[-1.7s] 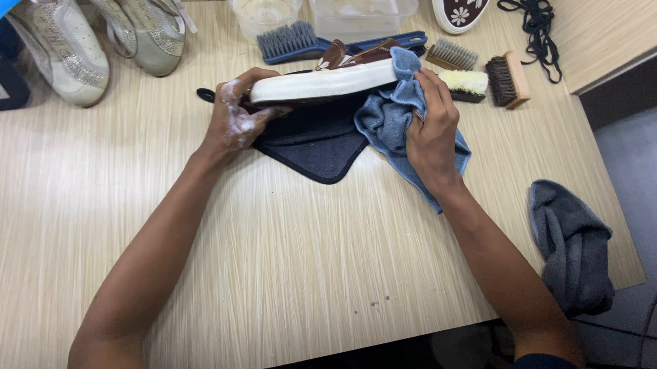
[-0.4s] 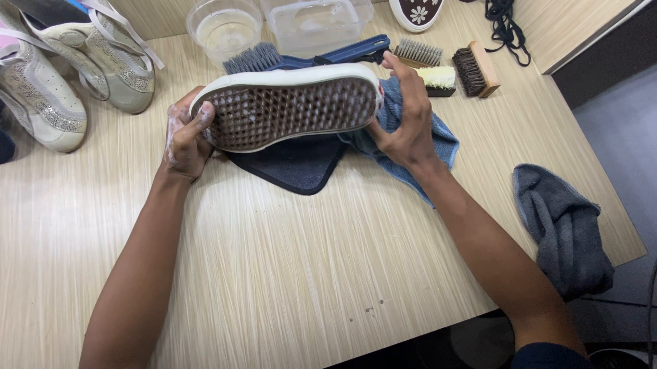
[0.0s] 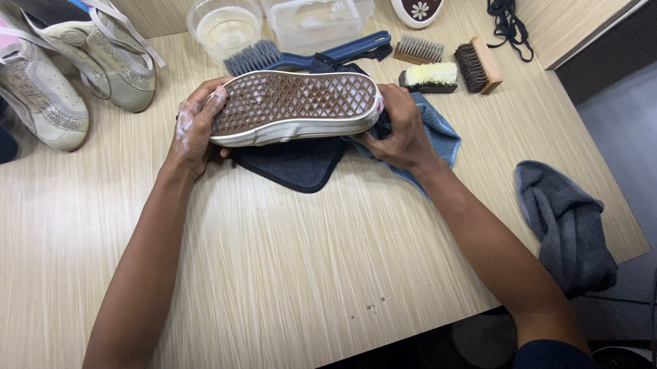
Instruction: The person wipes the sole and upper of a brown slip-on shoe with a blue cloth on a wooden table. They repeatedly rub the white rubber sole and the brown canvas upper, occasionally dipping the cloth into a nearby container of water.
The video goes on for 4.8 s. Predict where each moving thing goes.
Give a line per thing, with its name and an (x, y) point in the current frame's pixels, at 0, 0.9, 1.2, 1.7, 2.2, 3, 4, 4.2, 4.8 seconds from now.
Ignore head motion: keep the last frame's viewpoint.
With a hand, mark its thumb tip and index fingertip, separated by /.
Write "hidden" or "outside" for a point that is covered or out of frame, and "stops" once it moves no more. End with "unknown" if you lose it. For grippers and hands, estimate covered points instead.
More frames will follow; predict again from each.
brown slip-on shoe with white flowers: (293, 106) (276, 105) (284, 104) (294, 101) (319, 98) (327, 99) (312, 89) (291, 97) (298, 101)
blue microfiber cloth: (423, 138) (406, 138) (394, 138) (380, 145) (362, 161) (356, 163) (374, 162) (360, 152) (376, 138)
left hand: (224, 90)/(235, 81) (256, 106)/(228, 88) (253, 140)/(234, 83) (281, 134)/(248, 95) (285, 145)/(277, 103) (289, 149)/(281, 124) (283, 134)/(273, 146) (255, 119)/(267, 139) (222, 100)/(259, 126)
right hand: (347, 131)/(359, 93) (332, 126)/(355, 85) (357, 95)/(371, 78) (309, 133)/(306, 109) (290, 172)/(286, 141) (295, 162)/(271, 138) (313, 151)/(282, 142) (358, 122)/(326, 116) (381, 92)/(388, 92)

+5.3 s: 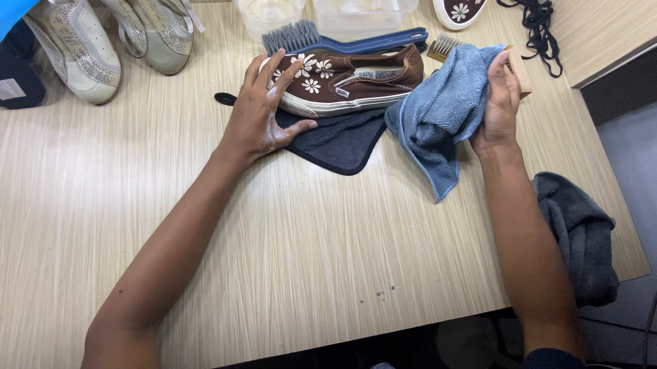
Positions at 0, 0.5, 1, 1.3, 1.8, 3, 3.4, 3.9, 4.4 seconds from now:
brown slip-on shoe with white flowers: (341, 82) (349, 86) (365, 95) (359, 93) (374, 94) (318, 120) (301, 112) stops
blue microfiber cloth: (441, 113) (429, 117) (423, 132) (446, 115) (440, 119) (452, 97) (403, 77) (404, 76) hidden
left hand: (318, 125)/(302, 59) (317, 133)/(303, 88) (328, 141)/(336, 116) (303, 147)/(329, 108) (383, 126)/(399, 55) (346, 118)/(339, 96) (319, 93)/(303, 94) (315, 89)/(299, 94) (323, 92)/(308, 88)
right hand: (503, 52)/(476, 58) (461, 66)/(465, 65) (436, 74)/(435, 96) (519, 50)/(481, 55) (509, 50)/(476, 28) (515, 25)/(486, 31) outside outside unknown

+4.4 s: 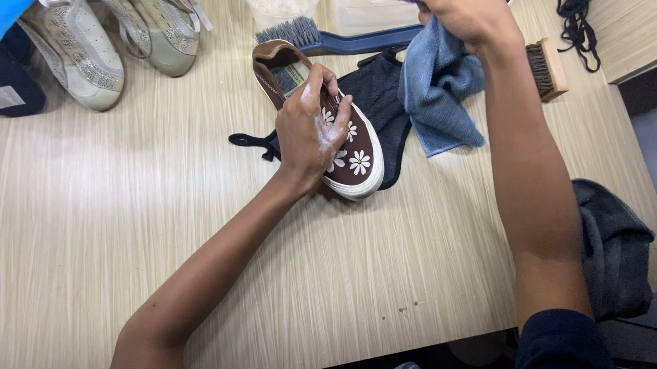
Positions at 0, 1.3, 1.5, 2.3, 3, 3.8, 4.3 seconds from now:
blue microfiber cloth: hidden (449, 119) (440, 127) (440, 123) (447, 126) (461, 122) (466, 125)
left hand: (347, 97)/(332, 94) (351, 122)/(352, 118) (349, 119)/(348, 117) (345, 120)/(348, 117) (349, 126)/(350, 125) (349, 121)/(343, 128) (350, 118)/(343, 123)

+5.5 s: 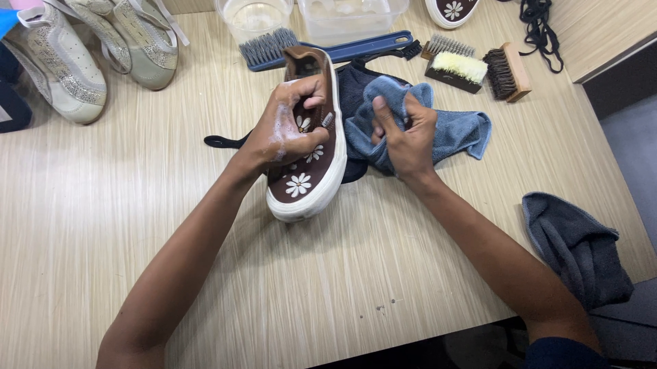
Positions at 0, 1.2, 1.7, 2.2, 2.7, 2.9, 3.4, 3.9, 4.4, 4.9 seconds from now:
brown slip-on shoe with white flowers: (308, 133) (318, 120) (318, 110) stops
blue microfiber cloth: (419, 127) (411, 98) (417, 125) (408, 125) (411, 125) (403, 129) (408, 126) (411, 127) (414, 131) (420, 128)
left hand: (322, 131)/(310, 115) (351, 134)/(344, 111) (344, 91)/(332, 92) (343, 93)/(330, 96) (341, 93)/(331, 93) (341, 90)/(328, 95) (340, 92)/(332, 91) stops
right hand: (373, 96)/(366, 118) outside/(386, 22) (344, 126)/(343, 118) (353, 142)/(336, 132) (347, 143)/(341, 136) (346, 166)/(332, 157) (331, 161)/(329, 162) (340, 159)/(331, 153) (335, 157)/(334, 156) (337, 139)/(349, 149)

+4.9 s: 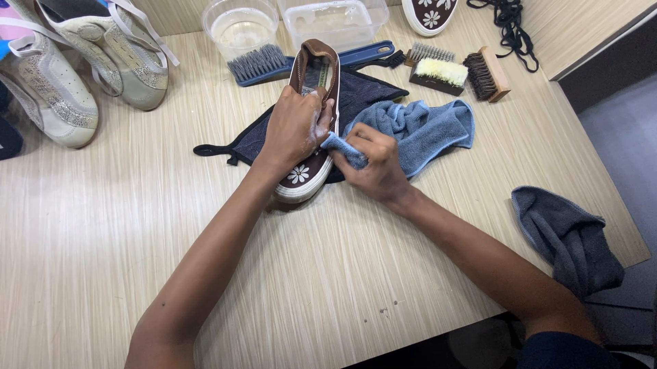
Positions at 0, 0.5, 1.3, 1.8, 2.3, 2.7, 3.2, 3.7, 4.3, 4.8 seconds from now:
left hand: (331, 103)/(324, 102) (329, 103)/(323, 101) (330, 102)/(323, 100) (330, 103)/(324, 101) (330, 104)/(323, 101) (330, 103)/(323, 101) (330, 104)/(323, 101) (334, 109)/(321, 112) (333, 126)/(324, 98) (330, 124)/(326, 100)
right hand: (330, 149)/(341, 158) (327, 149)/(339, 160) (320, 168)/(332, 176) (323, 159)/(336, 169) (328, 150)/(342, 163) (324, 153)/(338, 165) (325, 153)/(338, 162) (326, 159)/(334, 163) (328, 154)/(334, 158) (328, 157)/(324, 157)

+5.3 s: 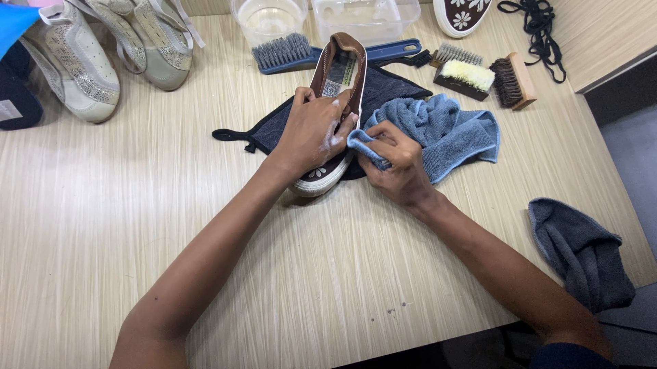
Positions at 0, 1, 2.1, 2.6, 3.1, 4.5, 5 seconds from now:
blue microfiber cloth: (431, 133) (428, 135) (424, 138) (426, 138) (428, 136) (426, 138) (409, 100)
left hand: (354, 119)/(352, 96) (365, 104)/(340, 76) (368, 105)/(343, 79) (370, 112)/(345, 87) (372, 118)/(344, 100) (354, 99)/(343, 105) (355, 98)/(338, 110)
right hand: (355, 150)/(353, 151) (345, 162)/(346, 162) (345, 179)/(343, 176) (347, 184)/(341, 176) (346, 162)/(347, 162) (341, 170)/(343, 172) outside/(396, 5)

